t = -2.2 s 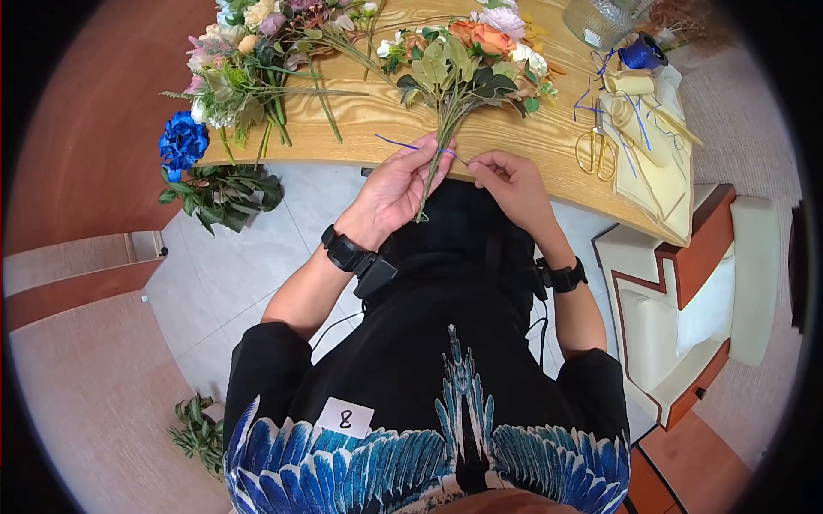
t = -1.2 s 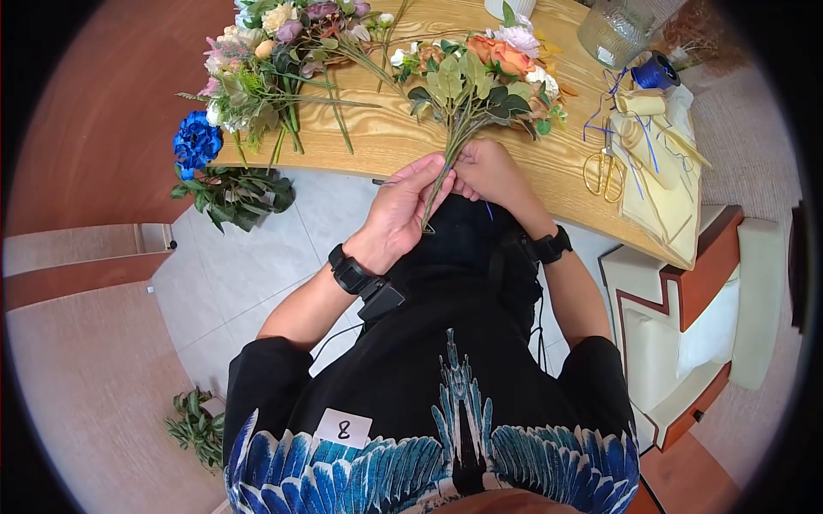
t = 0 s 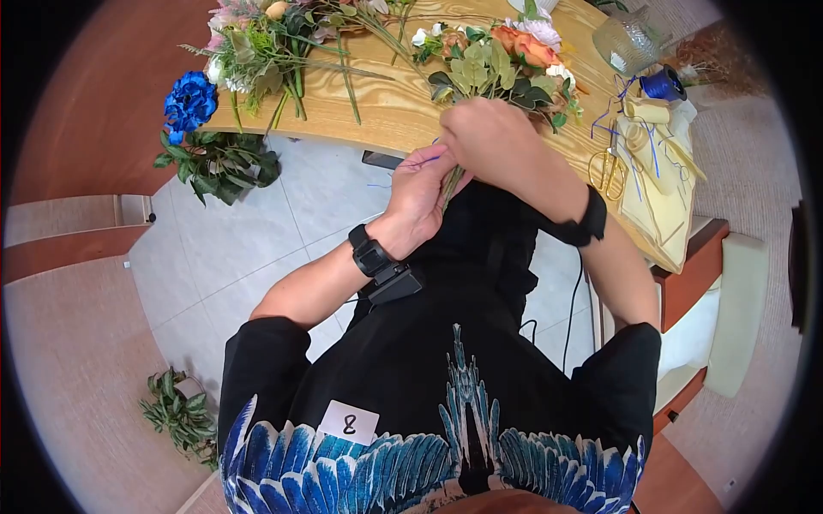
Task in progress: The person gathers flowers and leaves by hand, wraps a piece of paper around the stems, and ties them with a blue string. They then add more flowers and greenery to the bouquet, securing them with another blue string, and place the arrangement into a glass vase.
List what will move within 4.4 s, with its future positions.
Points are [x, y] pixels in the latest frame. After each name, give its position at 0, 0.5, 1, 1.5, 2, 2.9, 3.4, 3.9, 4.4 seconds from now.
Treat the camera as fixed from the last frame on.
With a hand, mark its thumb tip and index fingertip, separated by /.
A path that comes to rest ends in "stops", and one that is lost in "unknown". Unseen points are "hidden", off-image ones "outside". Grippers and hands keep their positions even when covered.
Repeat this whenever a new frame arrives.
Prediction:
bouquet of orange, pink and white flowers with leaves: [495, 67] [499, 68] [510, 75] [513, 78] [520, 76] [527, 74] [516, 68] stops
piece of blue string: [435, 158] [432, 157] [460, 103] [484, 163] [480, 157] stops
left hand: [455, 150]/[452, 149] [453, 149]/[466, 145] [462, 155]/[477, 161] [468, 147]/[481, 160] [470, 144]/[483, 155] [471, 141]/[480, 153] [475, 150]/[484, 156] stops
right hand: [457, 127]/[461, 125] [444, 131]/[453, 135] [464, 122]/[448, 133] [519, 160]/[503, 167] [512, 147]/[501, 150] [466, 142]/[460, 149] [469, 145]/[467, 145] stops

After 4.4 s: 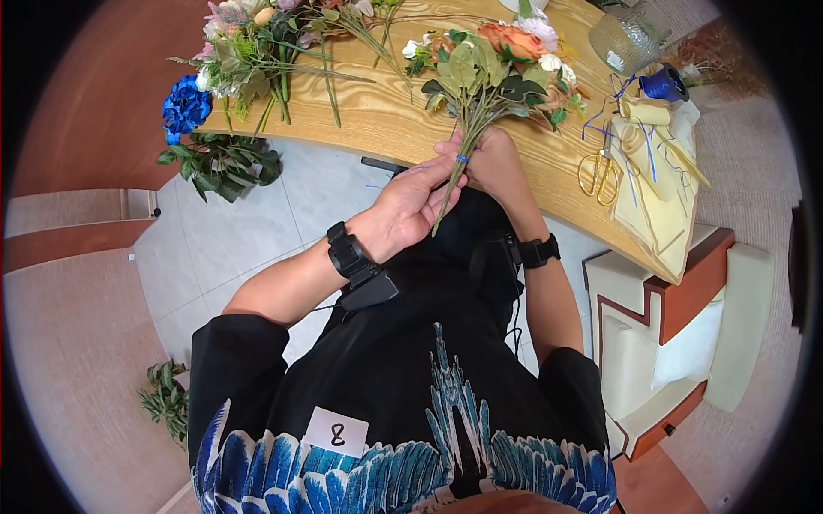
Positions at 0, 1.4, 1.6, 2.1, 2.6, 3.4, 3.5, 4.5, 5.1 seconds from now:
bouquet of orange, pink and white flowers with leaves: [490, 68] [488, 80] [486, 80] [485, 78] [480, 78] [482, 75] [485, 78] [496, 82] [516, 83]
piece of blue string: [462, 158] [421, 165] [421, 167] [434, 160] [430, 155] [439, 152] [445, 154] [459, 160] [472, 162]
left hand: [450, 156]/[458, 161] [442, 163]/[451, 165] [442, 163]/[451, 165] [429, 153]/[433, 155] [425, 150]/[429, 154] [433, 144]/[438, 145] [434, 142]/[437, 144] [428, 128]/[451, 132] [436, 110]/[462, 116]
right hand: [442, 146]/[448, 147] [443, 149]/[445, 160] [444, 150]/[446, 157] [445, 166]/[451, 159] [444, 152]/[445, 152] [454, 145]/[445, 153] [463, 147]/[454, 152] [485, 146]/[473, 148] [507, 144]/[500, 143]

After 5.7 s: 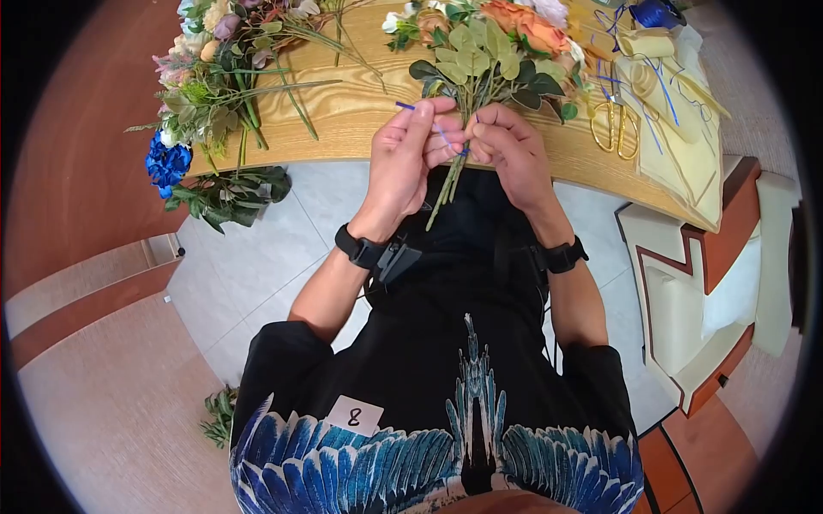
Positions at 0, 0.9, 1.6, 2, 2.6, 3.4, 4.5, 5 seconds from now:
bouquet of orange, pink and white flowers with leaves: [486, 51] [502, 42] stops
piece of blue string: [463, 150] [459, 123] [472, 124] [477, 126] [489, 127] [480, 127] [474, 116] [478, 120]
left hand: [418, 104]/[446, 104] [461, 93]/[477, 96] [464, 143]/[468, 129] [467, 140]/[468, 128] stops
right hand: [482, 125]/[473, 131] [475, 134]/[469, 126] [483, 131]/[479, 124] [485, 136]/[480, 127] [500, 123]/[496, 116] [488, 123]/[482, 114] [488, 130]/[488, 127] [481, 127]/[479, 128]

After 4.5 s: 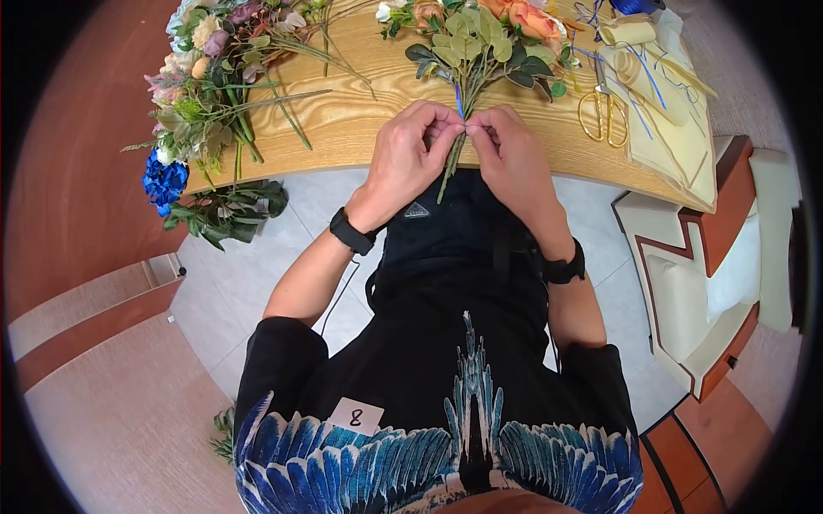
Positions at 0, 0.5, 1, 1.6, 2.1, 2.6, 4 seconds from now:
bouquet of orange, pink and white flowers with leaves: [478, 41] [479, 40] [481, 40] [482, 40] [481, 40] [485, 43] [512, 30]
piece of blue string: [462, 116] [466, 119] [467, 120] [466, 127] [466, 127] [473, 134] [493, 119]
left hand: [455, 129]/[452, 123] [458, 135]/[453, 125] [458, 131]/[455, 125] [453, 129]/[454, 124] [444, 128]/[447, 126] [435, 131]/[438, 131] [448, 93]/[466, 100]

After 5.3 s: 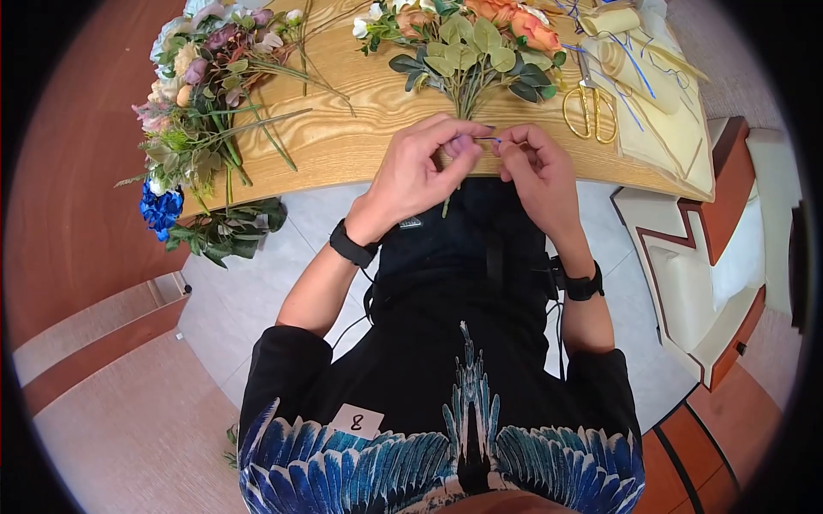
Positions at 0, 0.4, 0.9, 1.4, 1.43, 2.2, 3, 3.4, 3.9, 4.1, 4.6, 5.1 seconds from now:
bouquet of orange, pink and white flowers with leaves: [473, 46] [472, 44] [475, 42] [470, 41] [468, 40] [470, 36] [470, 37] [469, 36] [469, 38] [470, 39] [476, 34] [468, 30]
piece of blue string: [473, 140] [462, 130] [460, 125] [470, 126] [469, 127] [456, 123] [463, 131] [463, 131] [460, 128] [454, 128] [458, 125] [471, 115]
left hand: [476, 148]/[480, 130] [472, 141]/[472, 135] [469, 134]/[469, 127] [459, 124]/[459, 118] [457, 126]/[458, 120] [453, 134]/[450, 119] [450, 126]/[451, 120] [450, 128]/[454, 122] [447, 135]/[449, 124] [435, 133]/[433, 129] [416, 142]/[419, 138] [466, 127]/[452, 118]
right hand: [506, 144]/[500, 143] [505, 123]/[502, 100] [483, 134]/[476, 119] [494, 137]/[493, 135] [494, 140]/[493, 138] [470, 128]/[467, 120] [469, 127]/[467, 120] [469, 122]/[463, 120] [468, 128]/[472, 119] [476, 128]/[483, 121] [486, 124]/[489, 121] [486, 94]/[491, 96]

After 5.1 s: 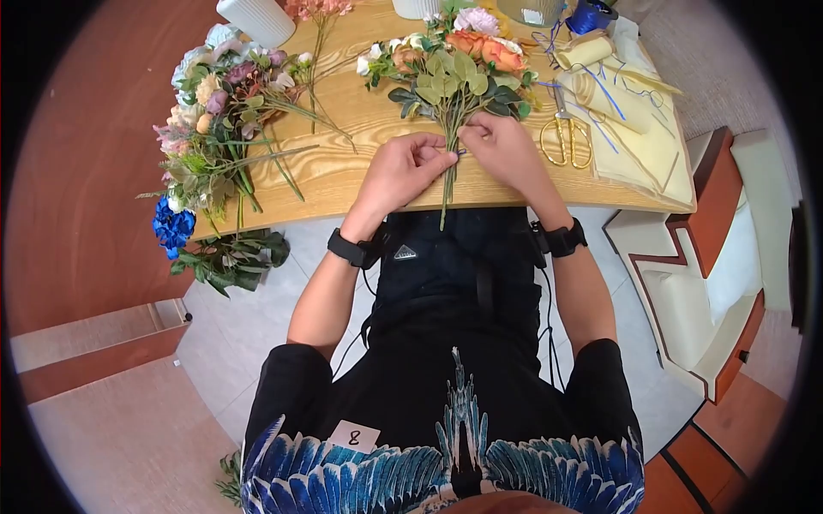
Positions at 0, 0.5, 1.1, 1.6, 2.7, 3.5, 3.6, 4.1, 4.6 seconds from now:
bouquet of orange, pink and white flowers with leaves: [453, 75] [454, 49] [450, 12] outside outside outside outside outside outside
piece of blue string: [457, 150] [462, 168] hidden hidden hidden hidden hidden hidden hidden
left hand: [452, 161]/[441, 154] [460, 183]/[455, 161] [423, 167]/[424, 137] [437, 148]/[434, 122] [432, 138]/[434, 116] [424, 128]/[437, 106] [424, 126]/[438, 104] [420, 112]/[426, 95] [419, 104]/[427, 88]
right hand: [469, 131]/[474, 133] [472, 148]/[471, 138] [535, 104]/[528, 65] [500, 85]/[522, 33] unknown

